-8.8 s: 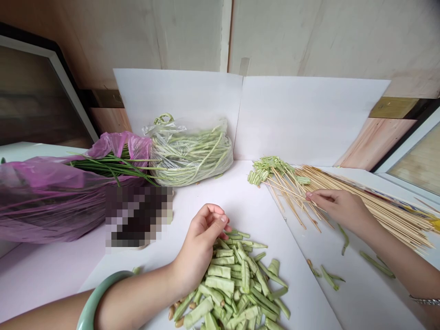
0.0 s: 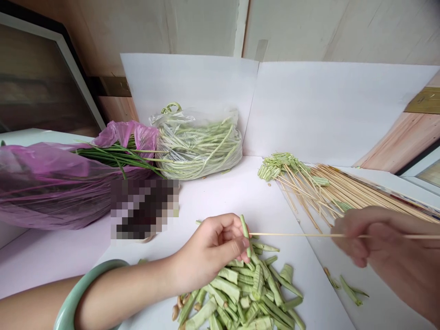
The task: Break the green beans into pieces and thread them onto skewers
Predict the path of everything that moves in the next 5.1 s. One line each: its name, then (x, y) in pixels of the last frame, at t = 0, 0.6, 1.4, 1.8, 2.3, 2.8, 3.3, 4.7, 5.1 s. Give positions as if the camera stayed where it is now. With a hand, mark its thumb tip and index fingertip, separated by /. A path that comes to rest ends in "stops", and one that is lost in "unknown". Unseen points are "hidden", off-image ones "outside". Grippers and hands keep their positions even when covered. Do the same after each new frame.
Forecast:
bamboo skewer: (351, 236) (367, 290) (351, 300) (350, 303) (361, 308) (359, 309) (333, 308) (348, 284) (344, 285)
thick green bean piece: (245, 236) (256, 255) (260, 261) (259, 262) (259, 268) (258, 270) (257, 272) (251, 261) (251, 266)
left hand: (259, 240)/(244, 247) (267, 265)/(258, 260) (272, 267)/(259, 266) (270, 266)/(258, 262) (275, 277)/(257, 271) (273, 277)/(254, 272) (280, 291)/(253, 274) (269, 268)/(247, 265) (274, 275)/(248, 271)
right hand: (359, 226)/(347, 244) (301, 280)/(293, 294) (284, 271)/(286, 281) (288, 282)/(289, 287) (282, 279)/(290, 293) (275, 278)/(281, 294) (274, 284)/(275, 295) (281, 262)/(283, 285) (280, 266)/(282, 289)

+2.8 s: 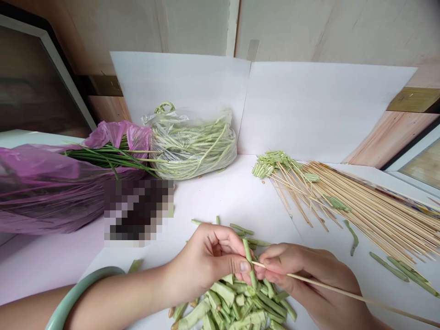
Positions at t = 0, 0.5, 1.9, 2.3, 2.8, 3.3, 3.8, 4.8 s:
bamboo skewer: (340, 292) (318, 294) (332, 271) (328, 272) (331, 279) (333, 280) (336, 282) (313, 296)
thick green bean piece: (250, 263) (248, 266) (243, 255) (243, 259) stops
left hand: (263, 268)/(246, 266) (269, 281)/(246, 268) (259, 260)/(240, 259) (264, 266)/(241, 265) (261, 268)/(239, 264) (259, 267)/(240, 270) (260, 266)/(242, 263) (249, 269)/(240, 261)
right hand: (266, 270)/(271, 285) (265, 276)/(266, 286) (272, 255)/(273, 276) (271, 258)/(272, 280) (271, 264)/(270, 283) (268, 261)/(266, 281) (269, 261)/(270, 281) (276, 282)/(285, 301)

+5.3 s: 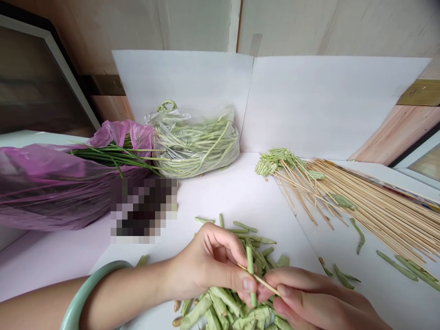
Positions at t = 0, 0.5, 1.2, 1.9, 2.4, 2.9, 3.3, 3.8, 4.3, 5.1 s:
bamboo skewer: (316, 294) (313, 294) (323, 277) (321, 274) (316, 278) (312, 281) (312, 283) (314, 284) (310, 287) (319, 287)
thick green bean piece: (251, 274) (269, 264) (272, 244) (270, 242) (268, 246) (264, 247) (263, 249) (264, 253) stops
thin green bean piece: hidden hidden hidden hidden (239, 230) (243, 233) (244, 235) (245, 241) (247, 246) (247, 245)
left hand: (253, 284)/(247, 268) (258, 261)/(251, 256) (216, 221)/(224, 227) (215, 220)/(220, 226) (254, 226)/(250, 227) (254, 232)/(257, 228) (257, 237)/(258, 229) (256, 241)/(264, 231) (258, 246)/(266, 238) (256, 246)/(250, 243)

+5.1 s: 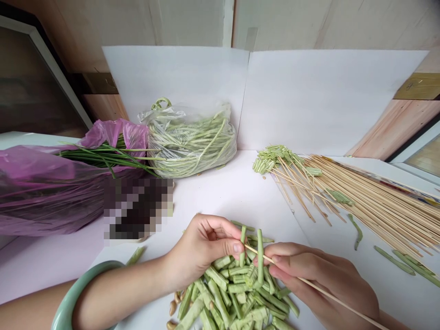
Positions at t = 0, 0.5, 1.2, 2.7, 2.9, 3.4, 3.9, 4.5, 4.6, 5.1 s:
bamboo skewer: (316, 288) (318, 300) (335, 295) (322, 293) (324, 289) stops
thick green bean piece: (261, 256) (255, 267) (256, 256) (262, 253) (266, 252) stops
thin green bean piece: (243, 246) (249, 265) (250, 255) (245, 243) (241, 238) (240, 234) (243, 237) stops
left hand: (252, 247)/(246, 243) (260, 266)/(251, 259) (258, 255)/(252, 253) (255, 250)/(252, 256) (251, 238)/(252, 240) (249, 235)/(254, 229) (250, 238)/(254, 228) (249, 243)/(252, 224) (249, 245)/(251, 223) (253, 242)/(257, 228)
right hand: (274, 269)/(277, 278) (271, 277)/(276, 293) (268, 269)/(273, 275) (280, 263)/(280, 275) (286, 263)/(287, 274) (286, 263)/(284, 272) (283, 265)/(282, 273) (287, 267)/(286, 278) (287, 268)/(286, 279) (286, 264)/(284, 271)

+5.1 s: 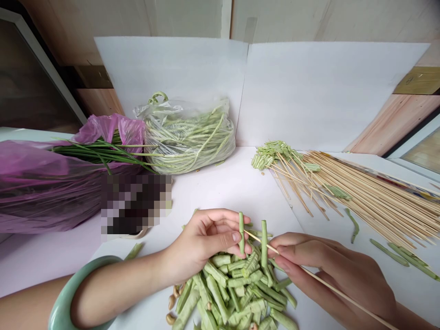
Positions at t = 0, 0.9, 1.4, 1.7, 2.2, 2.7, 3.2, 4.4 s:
bamboo skewer: (321, 281) (319, 282) (317, 283) (317, 286) (313, 289) (316, 294) (334, 286) (398, 251)
thick green bean piece: (265, 244) (262, 244) (261, 248) (261, 249) (258, 254) (254, 260) (255, 248) (315, 271)
thin green bean piece: (242, 233) (242, 229) (241, 232) (242, 236) (242, 242) (245, 249) (249, 242) (302, 263)
left hand: (251, 236)/(255, 223) (250, 236)/(251, 224) (248, 239)/(243, 232) (250, 242)/(246, 240) (252, 252)/(246, 244) (257, 263)/(252, 251) (254, 247)/(247, 240) (259, 250)/(251, 251)
right hand: (284, 257)/(282, 264) (283, 255)/(281, 268) (280, 255)/(282, 272) (278, 260)/(283, 276) (273, 264)/(278, 280) (266, 267)/(275, 288) (267, 259)/(275, 267) (315, 254)/(345, 276)

